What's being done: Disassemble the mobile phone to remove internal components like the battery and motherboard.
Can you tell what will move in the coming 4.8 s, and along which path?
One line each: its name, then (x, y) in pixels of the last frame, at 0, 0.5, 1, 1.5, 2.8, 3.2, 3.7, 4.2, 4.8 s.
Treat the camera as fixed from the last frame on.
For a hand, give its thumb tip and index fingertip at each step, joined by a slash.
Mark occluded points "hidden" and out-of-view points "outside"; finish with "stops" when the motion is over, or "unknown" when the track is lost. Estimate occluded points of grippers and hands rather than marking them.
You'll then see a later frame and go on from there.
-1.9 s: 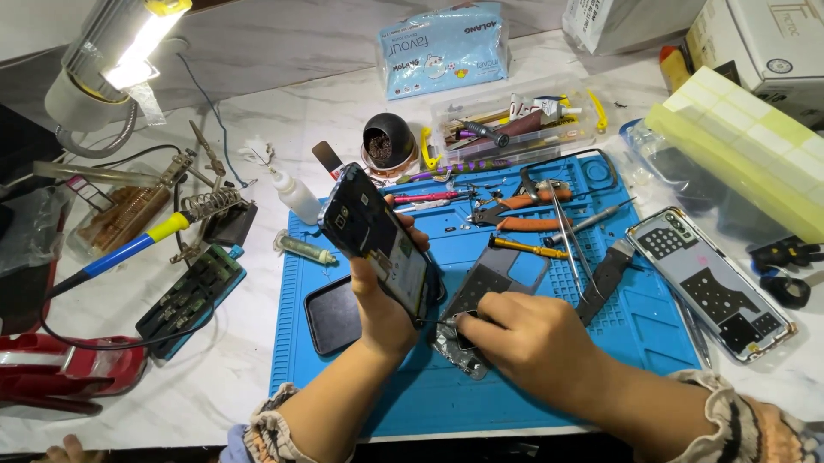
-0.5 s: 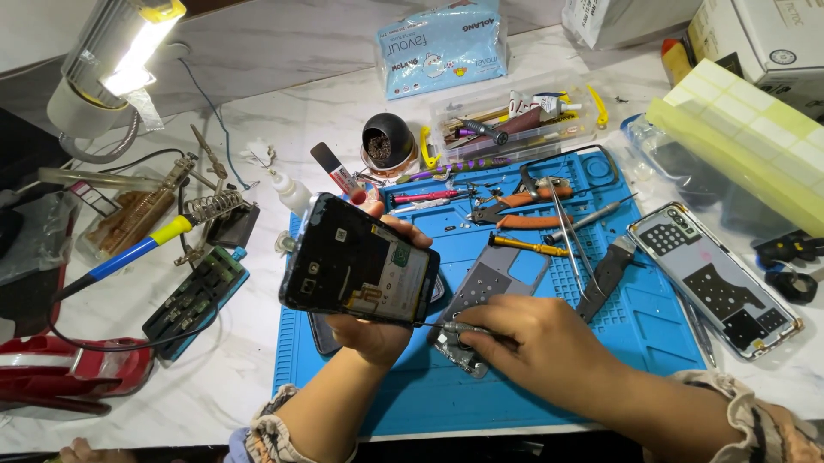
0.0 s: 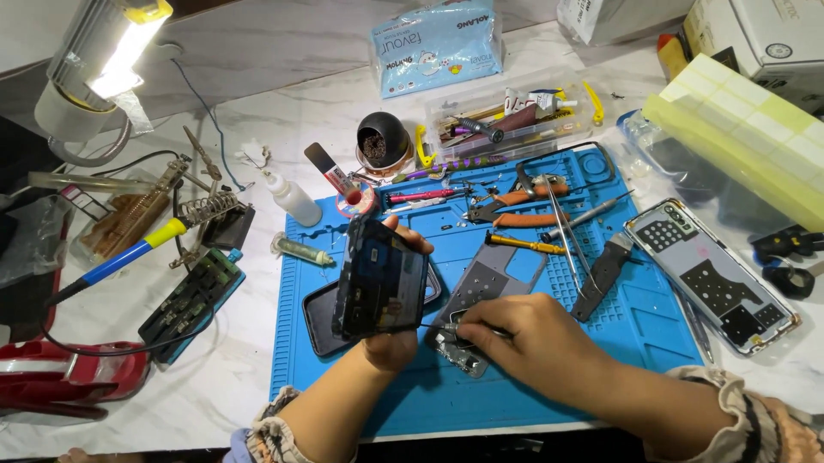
opened black smartphone: (382, 279) (403, 235) (443, 292) (400, 237) (383, 254) (386, 262) (399, 231) (389, 243) (378, 268)
silver precision screwdriver: (458, 327) (459, 336) (456, 332) (453, 330) (462, 329) (457, 330) (448, 334) (485, 325) (474, 326)
left hand: (370, 318)/(391, 216) (389, 237)/(427, 230) (432, 364)/(439, 235) (386, 242)/(422, 228) (359, 299)/(397, 204) (374, 320)/(393, 215) (390, 246)/(422, 229) (376, 288)/(404, 218) (361, 330)/(384, 219)
right hand: (460, 332)/(459, 333) (448, 336)/(475, 360) (466, 326)/(468, 342) (471, 341)/(459, 333) (465, 336)/(448, 318) (458, 328)/(456, 339) (450, 334)/(463, 346) (467, 337)/(470, 321) (467, 339)/(467, 316)

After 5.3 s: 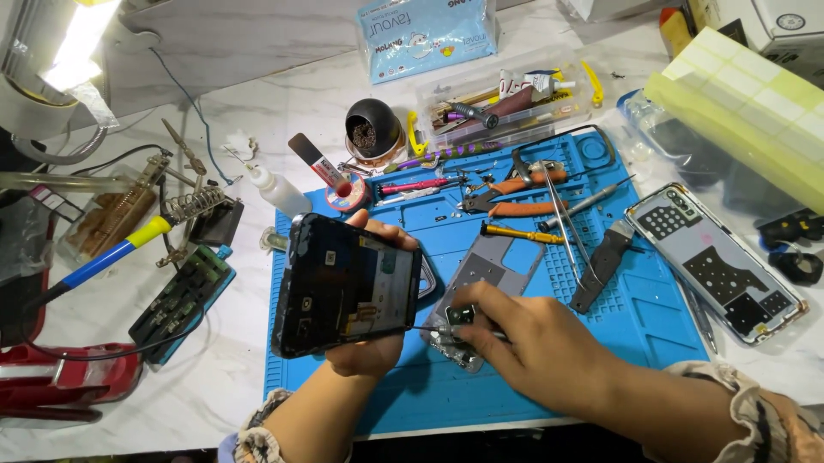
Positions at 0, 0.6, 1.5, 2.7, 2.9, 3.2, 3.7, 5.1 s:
opened black smartphone: (349, 286) (339, 275) (363, 279) (362, 277) (355, 267) (346, 259) (357, 265) (368, 260)
silver precision screwdriver: (457, 331) (460, 332) (467, 333) (471, 332) (472, 328) (469, 331) (468, 331) (475, 330)
left hand: (328, 338)/(362, 222) (305, 328)/(354, 207) (351, 324)/(378, 205) (344, 328)/(373, 209) (334, 333)/(367, 210) (324, 320)/(359, 209) (341, 328)/(372, 210) (353, 317)/(380, 207)
right hand: (464, 332)/(457, 308) (462, 338)/(450, 323) (459, 348)/(450, 315) (471, 356)/(455, 295) (470, 339)/(450, 310) (468, 339)/(448, 320) (465, 340)/(445, 321) (465, 328)/(454, 296)

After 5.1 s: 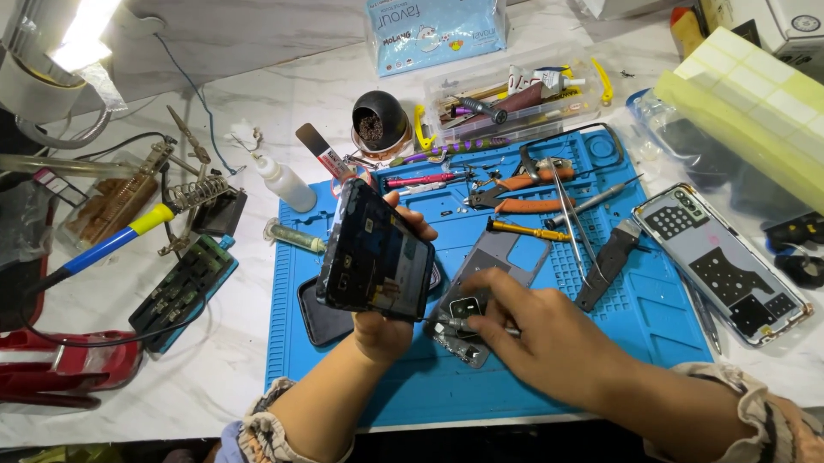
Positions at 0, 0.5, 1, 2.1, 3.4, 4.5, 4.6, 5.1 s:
opened black smartphone: (377, 255) (346, 250) (335, 258) (356, 263) (355, 260) (346, 256) stops
silver precision screwdriver: (482, 328) (465, 331) (449, 341) (461, 339) (456, 338) (464, 337) (456, 336) (463, 335)
left hand: (362, 312)/(389, 202) (327, 307)/(367, 199) (316, 328)/(358, 211) (345, 332)/(379, 213) (343, 332)/(375, 211) (330, 328)/(366, 207) stops
right hand: (472, 326)/(461, 294) (449, 356)/(459, 291) (454, 352)/(444, 334) (457, 358)/(462, 298) (461, 342)/(456, 326) (461, 342)/(459, 311) (470, 329)/(460, 324) (462, 345)/(457, 291)

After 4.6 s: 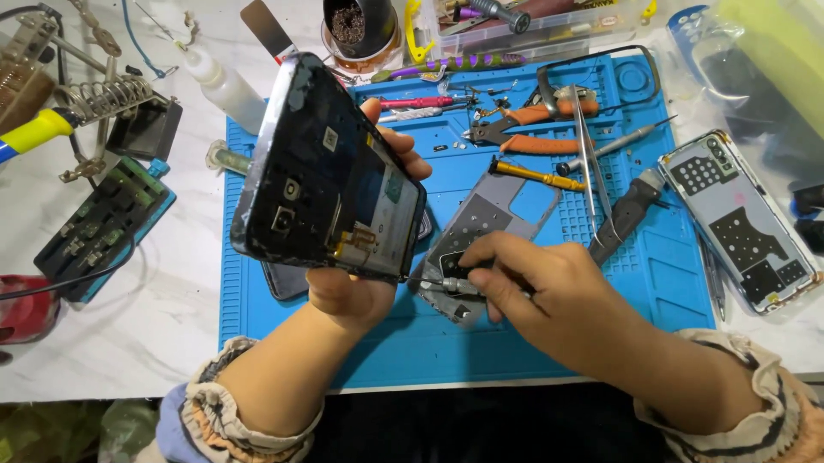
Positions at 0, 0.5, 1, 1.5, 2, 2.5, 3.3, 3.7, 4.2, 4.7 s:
opened black smartphone: (333, 177) (336, 180) (331, 182) (325, 164) (366, 169) (374, 167) (405, 194) (416, 193) (396, 176) (411, 186)
silver precision screwdriver: (463, 286) (477, 287) (472, 288) (474, 280) (523, 219) stops
long curved metal tweezers: (592, 168) (592, 168) (592, 168) (592, 168) (592, 168) (592, 168) (733, 262) (591, 313) (568, 309) (578, 287)
left hand: (312, 285)/(358, 116) (319, 282)/(358, 116) (314, 282)/(354, 113) (296, 253)/(360, 100) (343, 258)/(392, 113) (319, 183)/(414, 108) (337, 159)/(455, 134) (340, 158)/(467, 134) (337, 176)/(433, 127) (368, 232)/(446, 134)
right hand: (477, 278)/(464, 270) (468, 296)/(465, 232) (457, 319)/(457, 257) (470, 291)/(458, 261) (533, 226)/(547, 221) (630, 153)/(649, 164) (614, 245)/(642, 237) (500, 340)/(513, 314) (505, 322)/(490, 292) (496, 281)/(504, 281)

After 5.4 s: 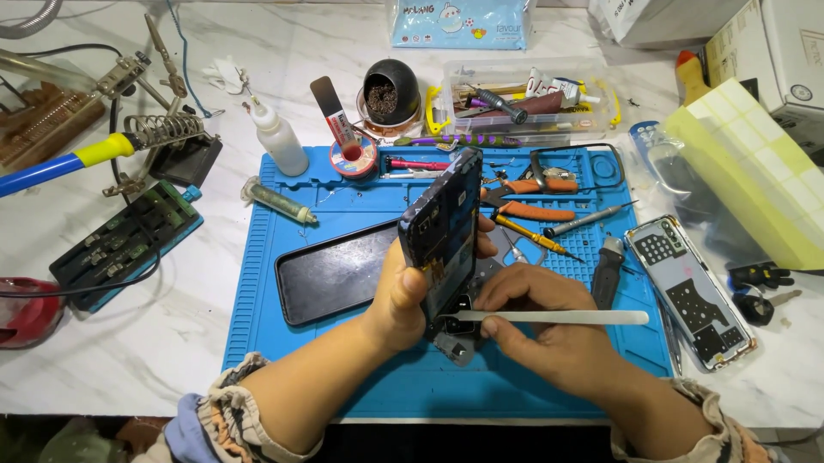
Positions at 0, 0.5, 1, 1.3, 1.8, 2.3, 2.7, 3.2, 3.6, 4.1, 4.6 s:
opened black smartphone: (443, 238) (443, 239) (438, 238) (435, 234) (419, 225) (404, 214) (397, 215) (394, 219) (392, 221) (414, 227) (440, 233)
long curved metal tweezers: (547, 316) (552, 323) (544, 321) (548, 319) (552, 323) (547, 331) (542, 346) (543, 357) (535, 367) (534, 349) (533, 371)
left hand: (412, 279)/(481, 227) (410, 275)/(480, 225) (406, 272)/(480, 227) (406, 272)/(468, 199) (392, 261)/(449, 195) (367, 233)/(432, 179) (351, 214)/(427, 178) (338, 205)/(422, 175) (338, 204)/(419, 174) (362, 194)/(446, 186) (400, 211)/(476, 208)
right hand: (480, 316)/(485, 314) (483, 319)/(495, 320) (478, 321)/(487, 321) (482, 320)/(494, 321) (489, 317)/(497, 315) (482, 323)/(492, 324) (479, 339)/(490, 336) (482, 346)/(488, 344) (476, 355)/(486, 345) (475, 348)/(485, 345) (478, 357)/(487, 354)

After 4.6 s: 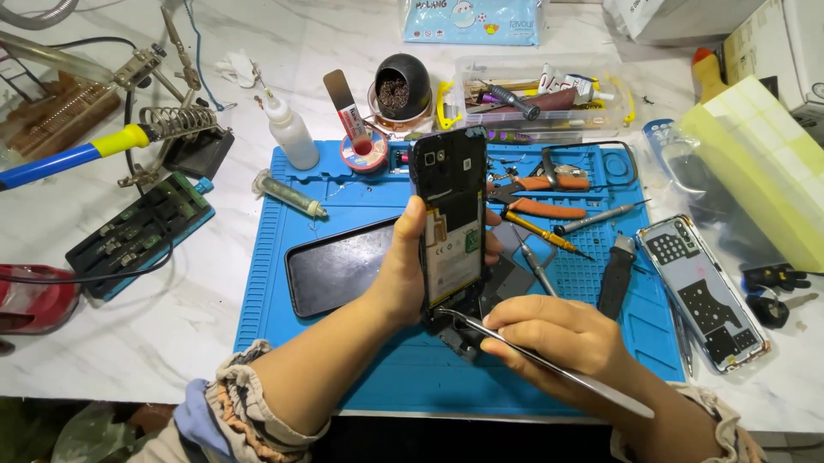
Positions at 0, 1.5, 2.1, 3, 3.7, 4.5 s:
opened black smartphone: (451, 225) (437, 222) (424, 215) (431, 225) (426, 216) (433, 225)
silver precision screwdriver: (537, 268) (537, 268) (537, 268) (537, 268) (537, 260) (588, 320)
long curved metal tweezers: (543, 363) (548, 330) (566, 328) (554, 231) (554, 244) (554, 244)
left hand: (412, 201)/(488, 200) (387, 184)/(475, 181) (373, 182)/(457, 171) (372, 184)/(456, 187) (368, 177)/(463, 171) (379, 185)/(470, 178)
right hand: (488, 348)/(497, 345) (498, 327)/(499, 335) (518, 311)/(531, 312) (559, 263)/(570, 249) (554, 275)/(545, 239) (585, 332)/(651, 312)

